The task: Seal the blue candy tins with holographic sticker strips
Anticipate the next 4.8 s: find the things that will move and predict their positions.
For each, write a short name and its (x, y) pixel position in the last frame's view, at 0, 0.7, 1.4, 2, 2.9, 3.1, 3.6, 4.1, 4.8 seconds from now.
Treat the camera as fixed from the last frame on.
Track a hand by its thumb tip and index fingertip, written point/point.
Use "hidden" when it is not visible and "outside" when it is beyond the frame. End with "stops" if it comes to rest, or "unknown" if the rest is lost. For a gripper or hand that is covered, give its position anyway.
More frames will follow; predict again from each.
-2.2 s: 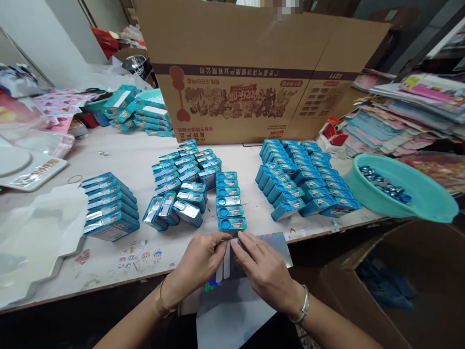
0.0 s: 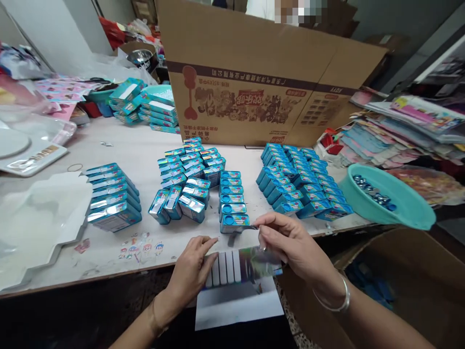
holographic sticker strip: (249, 228) (225, 219) (231, 216) (233, 215) (241, 220) stops
holographic sticker strip: hidden hidden hidden hidden (252, 237) (260, 224) (248, 234) (234, 212) (228, 207)
holographic sticker strip: hidden (236, 260) (241, 260) (249, 259) (265, 254) (272, 248) (259, 253) (249, 248) hidden
left hand: (214, 249)/(220, 239) (214, 217)/(212, 225) (221, 214)/(217, 221) (217, 217)/(216, 212) (229, 224)/(244, 221) (230, 228)/(251, 222) (239, 233)/(241, 238) (225, 214)/(228, 203) (218, 202)/(218, 189)
right hand: (260, 227)/(252, 228) (242, 219)/(235, 219) (250, 217)/(240, 220) (252, 217)/(240, 219) (277, 213)/(261, 210) (287, 209)/(269, 209) (265, 224)/(255, 214) (244, 209)/(247, 194) (239, 203)/(236, 191)

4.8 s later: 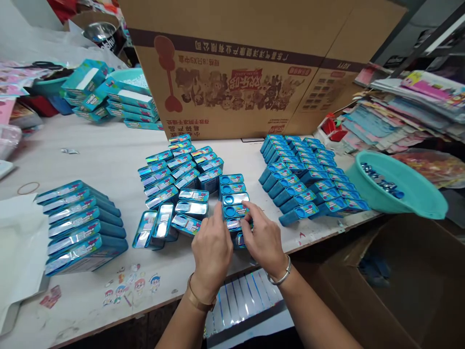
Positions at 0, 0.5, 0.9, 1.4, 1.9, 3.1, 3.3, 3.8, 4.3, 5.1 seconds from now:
holographic sticker sheet: (243, 300) (243, 300) (243, 300) (243, 300) (243, 300) (245, 308) (248, 297) (255, 322) (258, 315) (262, 319)
holographic sticker strip: hidden hidden (281, 259) (241, 224) (230, 211) (236, 212) stops
left hand: (221, 221)/(219, 203) (221, 234)/(221, 212) (259, 282)/(263, 249) (229, 229)/(231, 236) (219, 209)/(220, 215) (194, 327)/(196, 324) (217, 321)/(221, 311) outside/(247, 348) outside outside
right hand: (246, 218)/(240, 202) (256, 217)/(250, 199) (280, 218)/(274, 201) (252, 219)/(250, 194) (242, 204)/(232, 182) (268, 301)/(258, 290) (250, 314)/(242, 301) (260, 333)/(248, 317) (233, 348)/(210, 340) outside

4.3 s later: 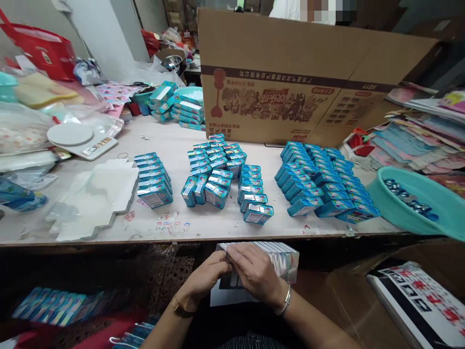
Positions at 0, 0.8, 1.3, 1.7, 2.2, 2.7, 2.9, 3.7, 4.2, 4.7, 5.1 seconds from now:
holographic sticker sheet: (256, 262) (258, 261) (261, 245) (261, 245) (261, 245) (261, 245) (261, 245) (261, 245) (261, 245) (256, 257) (257, 266)
holographic sticker strip: hidden (228, 257) (301, 197) (274, 154) (263, 155) (255, 166) stops
left hand: (230, 269)/(230, 268) (229, 261)/(231, 265) (223, 220)/(222, 218) unknown
right hand: (235, 260)/(222, 248) (236, 261)/(226, 259) (305, 208)/(306, 197) (277, 169)/(277, 162) (272, 154)/(271, 157) (259, 159)/(260, 165) (255, 161)/(257, 164) (255, 167)/(255, 168) (273, 162)/(271, 157) (274, 274)/(268, 260) (282, 251)/(272, 235)

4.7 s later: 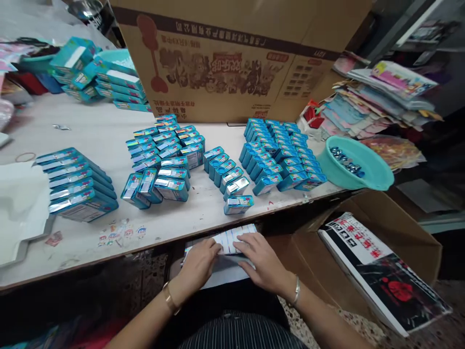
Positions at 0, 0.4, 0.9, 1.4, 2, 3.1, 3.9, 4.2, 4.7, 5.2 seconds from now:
holographic sticker sheet: (224, 245) (220, 260) (219, 253) (218, 251) (210, 254) (228, 232) stops
holographic sticker strip: hidden hidden hidden (231, 225) (232, 212) (209, 156) (215, 162) (217, 161) (218, 160) (220, 158)
holographic sticker strip: hidden hidden hidden hidden (249, 251) hidden hidden (231, 178) (231, 171) (229, 172)
left hand: (213, 257)/(222, 251) (235, 235)/(233, 247) (232, 226)/(235, 238) (228, 224)/(225, 239) (210, 247)/(217, 229) (207, 158)/(210, 172) (210, 165)/(212, 176) (215, 164)/(215, 176) (213, 160)/(215, 173) (212, 168)/(212, 169)
right hand: (241, 259)/(234, 247) (244, 237)/(233, 224) (247, 239)/(232, 226) (246, 246)/(230, 234) (246, 209)/(239, 210) (211, 148)/(218, 157) (220, 159)/(221, 162) (223, 158)/(224, 155) (221, 158)/(228, 152) (220, 147)/(223, 154)

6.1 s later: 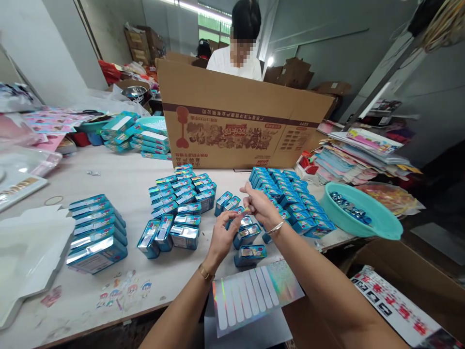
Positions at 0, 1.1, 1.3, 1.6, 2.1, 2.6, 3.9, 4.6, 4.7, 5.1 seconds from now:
holographic sticker sheet: (256, 293) (256, 293) (256, 293) (256, 293) (256, 293) (256, 293) (241, 274) (244, 275) (245, 275) (243, 278)
blue candy tin: (250, 256) (250, 256) (250, 256) (250, 256) (233, 242) hidden (211, 237) stops
blue candy tin: (247, 235) (247, 235) (247, 235) (247, 235) (235, 227) hidden (213, 222) stops
blue candy tin: (246, 222) (246, 222) (246, 222) (246, 222) (235, 217) hidden (215, 213) stops
holographic sticker strip: (240, 212) (231, 215) (231, 213) (234, 213) hidden hidden hidden hidden hidden hidden
left hand: (238, 216)/(240, 219) (223, 217)/(225, 226) (223, 221)/(224, 230) (219, 220)/(218, 211) (243, 202)/(237, 197) (242, 223)/(242, 205) (245, 250)/(250, 245) (249, 254)/(254, 254) stops
right hand: (243, 179)/(237, 191) (239, 209)/(239, 193) (239, 208)/(238, 193) (258, 215)/(261, 201) (231, 251)/(244, 217) (261, 242)/(261, 227) (262, 275)/(250, 260) (267, 276)/(254, 263) (268, 276)/(255, 264) (270, 271)/(254, 261)

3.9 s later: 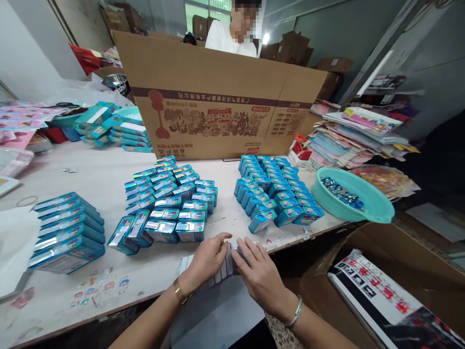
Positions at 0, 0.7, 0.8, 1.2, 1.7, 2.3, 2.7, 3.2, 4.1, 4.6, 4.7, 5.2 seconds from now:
holographic sticker sheet: (222, 267) (226, 266) (226, 267) (224, 270) (220, 264) (222, 277) (223, 277) (224, 277) (204, 288) stops
holographic sticker strip: hidden hidden hidden hidden hidden hidden hidden (236, 255) (262, 233) (262, 219) stops
holographic sticker strip: hidden hidden hidden hidden (248, 254) hidden hidden hidden (286, 273) hidden hidden hidden
left hand: (225, 243)/(232, 237) (229, 247)/(236, 245) (229, 247)/(236, 246) (230, 247)/(236, 247) (231, 253)/(233, 262) (232, 253)/(232, 266) (232, 252)/(232, 264) (231, 250)/(231, 263) (261, 244)/(258, 235) (254, 221)/(256, 230) (254, 220)/(255, 228) (251, 224)/(252, 231)
right hand: (242, 266)/(230, 252) (247, 267)/(234, 256) (247, 267)/(235, 256) (249, 263)/(233, 254) (244, 256)/(244, 250) (249, 255)/(237, 249) (250, 261)/(238, 255) (254, 266)/(239, 260) (274, 227)/(268, 232) (270, 213)/(269, 221) (270, 211)/(269, 219) (268, 212)/(269, 208)

